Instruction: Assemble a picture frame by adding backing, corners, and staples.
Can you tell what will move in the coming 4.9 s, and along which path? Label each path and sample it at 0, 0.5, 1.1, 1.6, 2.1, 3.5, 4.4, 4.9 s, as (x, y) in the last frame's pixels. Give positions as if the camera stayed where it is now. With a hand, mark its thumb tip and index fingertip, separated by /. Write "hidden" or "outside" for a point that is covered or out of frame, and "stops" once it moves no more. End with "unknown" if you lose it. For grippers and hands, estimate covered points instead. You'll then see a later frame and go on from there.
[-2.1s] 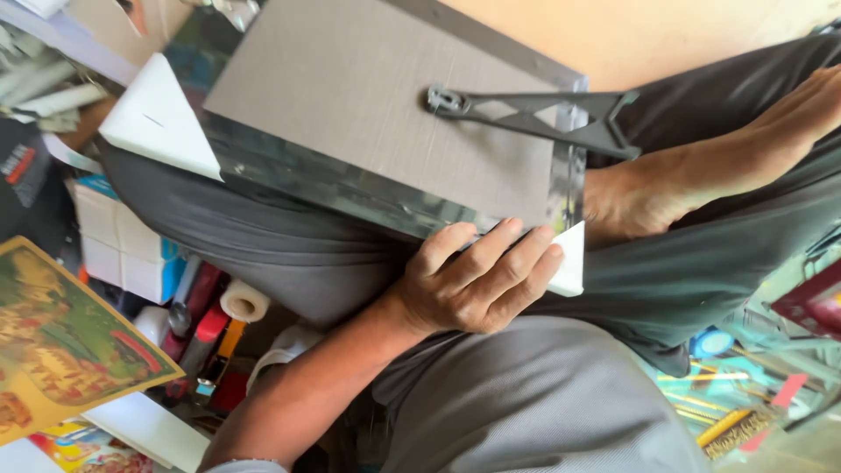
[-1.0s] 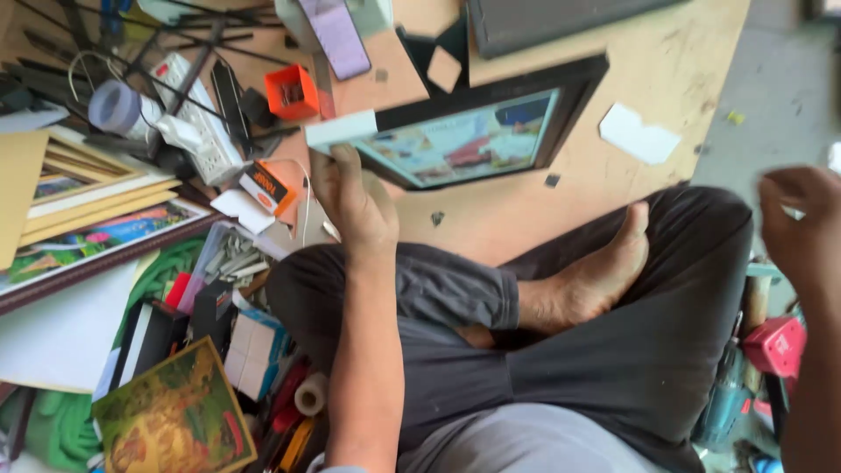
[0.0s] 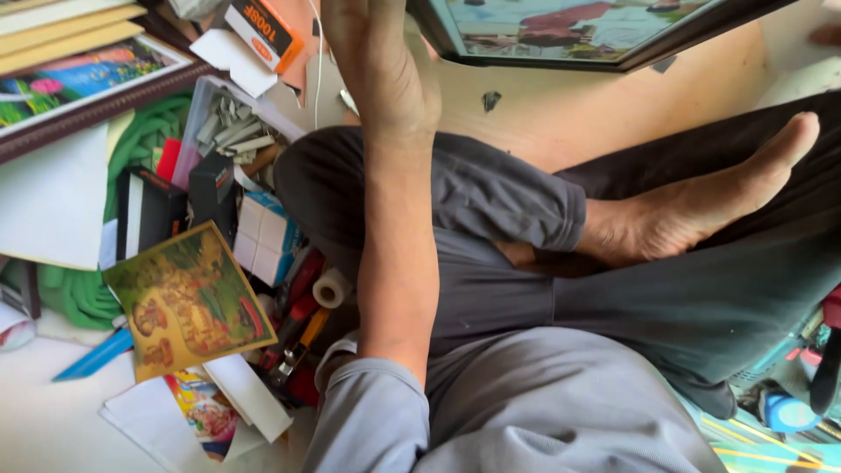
black picture frame with stand: (578, 24) (601, 34) (552, 33) (624, 22) (642, 24) (672, 21) (601, 94) (570, 103)
pale cardboard corner protector: (799, 42) outside outside (832, 2) outside outside (784, 165) (764, 181)
left hand: outside outside (745, 20)/outside (781, 12)/outside (809, 25)/outside (810, 51)/outside (665, 127)/(705, 111) (657, 138)/(685, 113)
right hand: (789, 73)/(815, 44) outside outside (774, 19)/(794, 32) (783, 28)/(801, 25) (788, 46)/(837, 11) (765, 140)/(767, 105) (729, 135)/(730, 117)

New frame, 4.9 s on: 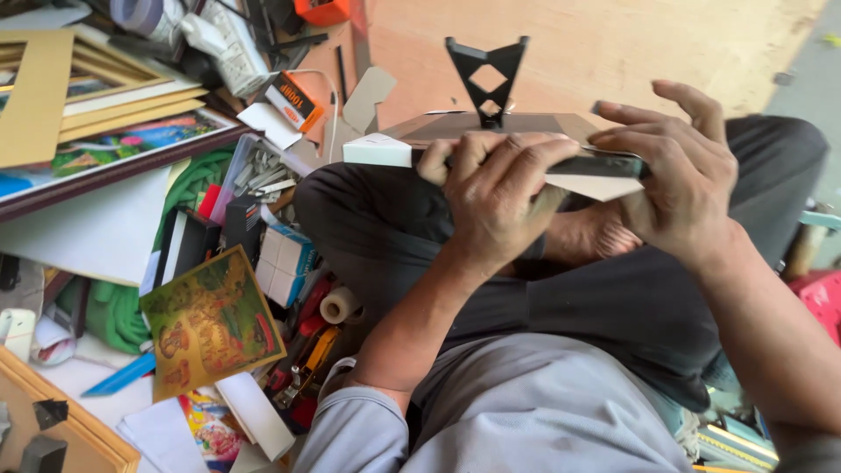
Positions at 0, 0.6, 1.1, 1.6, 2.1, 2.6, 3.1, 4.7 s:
black picture frame with stand: (493, 142) (467, 153) (446, 149) (448, 149) (459, 147) (461, 156) (513, 150) (491, 204)
red staple gun: (820, 302) (820, 302) (820, 302) (820, 302) (820, 302) (820, 302) (820, 302) (673, 310)
pale cardboard corner protector: (605, 181) (588, 156) (567, 145) (562, 139) (577, 153) (577, 165) (574, 197) (551, 254)
left hand: (564, 164)/(570, 143) (589, 164)/(563, 156) (569, 148)/(527, 145) (574, 165)/(540, 140) (557, 154)/(565, 133) (569, 173)/(566, 141) (562, 181)/(572, 180) (530, 267)/(544, 254)
right hand: (605, 156)/(610, 145) (574, 172)/(594, 147) (555, 166)/(590, 133) (558, 172)/(599, 146) (559, 171)/(590, 135) (556, 176)/(584, 146) (606, 202)/(609, 178) (684, 349)/(679, 317)

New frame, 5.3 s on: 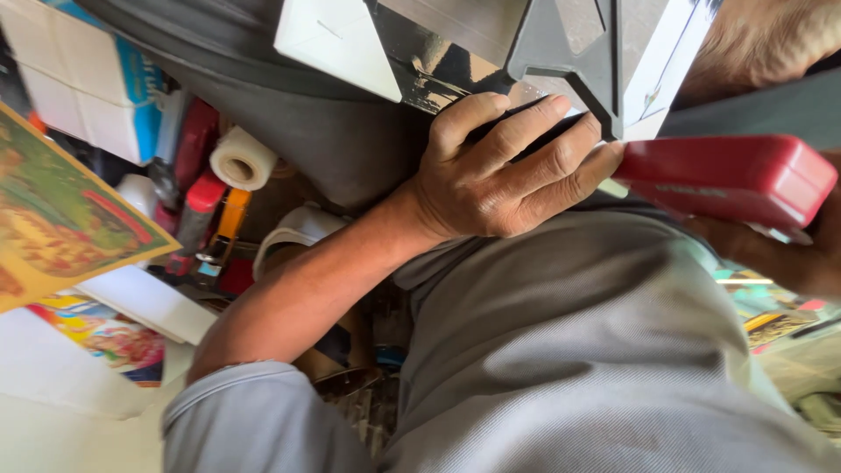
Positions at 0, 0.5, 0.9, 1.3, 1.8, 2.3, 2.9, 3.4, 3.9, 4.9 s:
black picture frame with stand: (493, 39) (496, 19) outside hidden hidden outside hidden hidden hidden hidden
red staple gun: (723, 187) (814, 174) (826, 211) outside stops
pale cardboard corner protector: (631, 142) (638, 166) (699, 215) outside hidden hidden hidden hidden hidden hidden
left hand: (585, 164)/(617, 146) (585, 174)/(622, 156) (647, 195)/(711, 178) unknown
right hand: (708, 235)/(693, 190) (744, 207)/(759, 218) (799, 143)/(805, 154) (811, 144)/outside unknown

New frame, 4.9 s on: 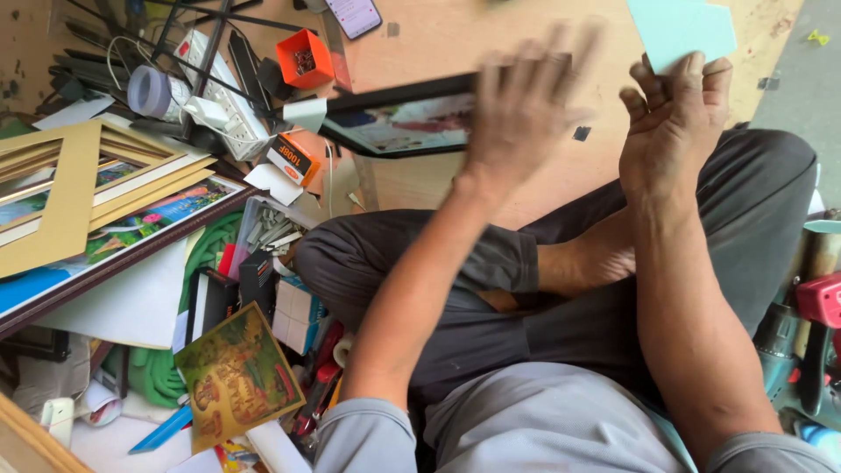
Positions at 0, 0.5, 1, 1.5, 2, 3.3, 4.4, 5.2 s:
black picture frame with stand: (427, 116) (439, 115) (430, 116) (449, 105) (454, 105) (448, 112) (465, 112) (434, 124)
pale cardboard corner protector: (305, 114) (309, 117) (304, 114) (324, 100) (334, 101) (328, 106) (351, 117) (308, 136)
pale cardboard corner protector: (681, 32) (662, 33) (606, 51) (578, 75) (580, 78) (572, 83) (591, 81) (544, 119)
left hand: (588, 111)/(582, 26) (556, 89)/(531, 57) (554, 96)/(531, 44) (559, 85)/(541, 52) (562, 89)/(536, 64) (555, 95)/(526, 74) (555, 112)/(530, 87) (539, 120)/(523, 101)
right hand: (700, 57)/(693, 52) (669, 61)/(682, 54) (637, 76)/(642, 73) (582, 89)/(601, 95) (580, 84)/(600, 90) (576, 95)/(624, 93) (579, 98)/(589, 77) (555, 122)/(562, 91)

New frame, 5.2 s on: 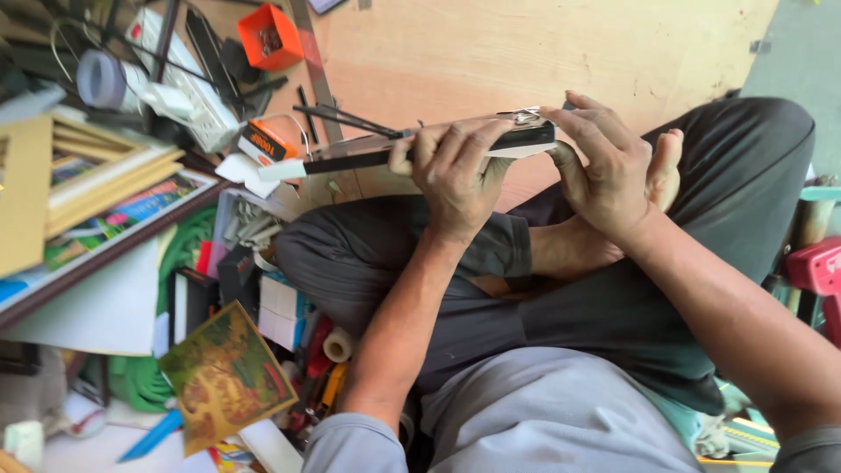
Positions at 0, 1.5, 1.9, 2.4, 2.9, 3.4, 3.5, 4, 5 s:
black picture frame with stand: (414, 147) (366, 153) (382, 144) (411, 152) (393, 176) (373, 213) (384, 214) (389, 212) (400, 206)
red staple gun: (817, 273) (817, 273) (817, 273) (817, 273) outside outside (818, 292) (620, 345) (632, 351)
pale cardboard corner protector: (282, 171) (258, 171) (291, 155) (295, 188) (297, 212) (279, 217) (287, 212) (297, 202) (298, 207)
pale cardboard corner protector: (528, 142) (503, 113) (522, 108) (521, 120) (519, 189) (467, 258) (474, 264) (487, 264) (494, 278)
left hand: (523, 138)/(505, 119) (514, 117)/(487, 112) (493, 115)/(506, 98) (493, 130)/(507, 120) (498, 187)/(494, 177) (460, 257)/(458, 246) (465, 266)/(467, 255) (470, 277)/(481, 266) (479, 282)/(487, 271)
right hand: (540, 139)/(546, 108) (515, 134)/(530, 113) (539, 118)/(545, 89) (662, 148)/(679, 127) (805, 294)/outside outside (840, 355)/(835, 347) (616, 370)/(629, 348) (591, 357)/(598, 325)

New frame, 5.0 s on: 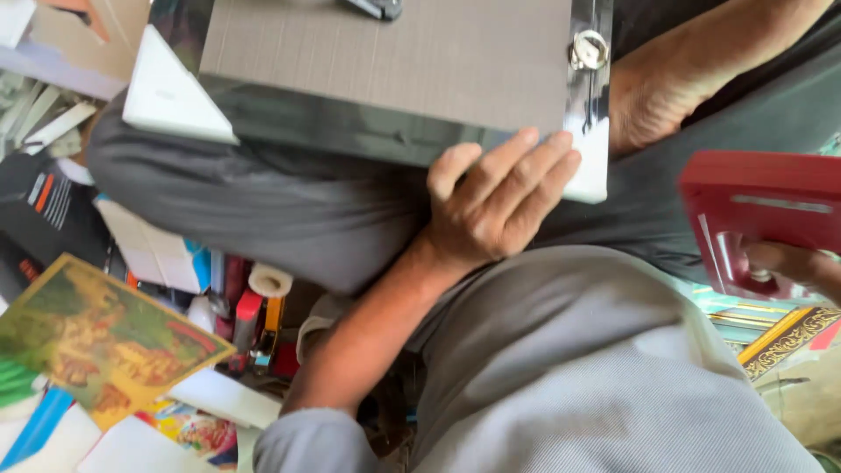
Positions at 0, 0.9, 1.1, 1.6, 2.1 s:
black picture frame with stand: (388, 59) hidden hidden outside outside
red staple gun: (762, 223) outside stops
pale cardboard corner protector: (171, 95) hidden hidden outside outside
right hand: (683, 236)/(675, 191) outside outside outside outside

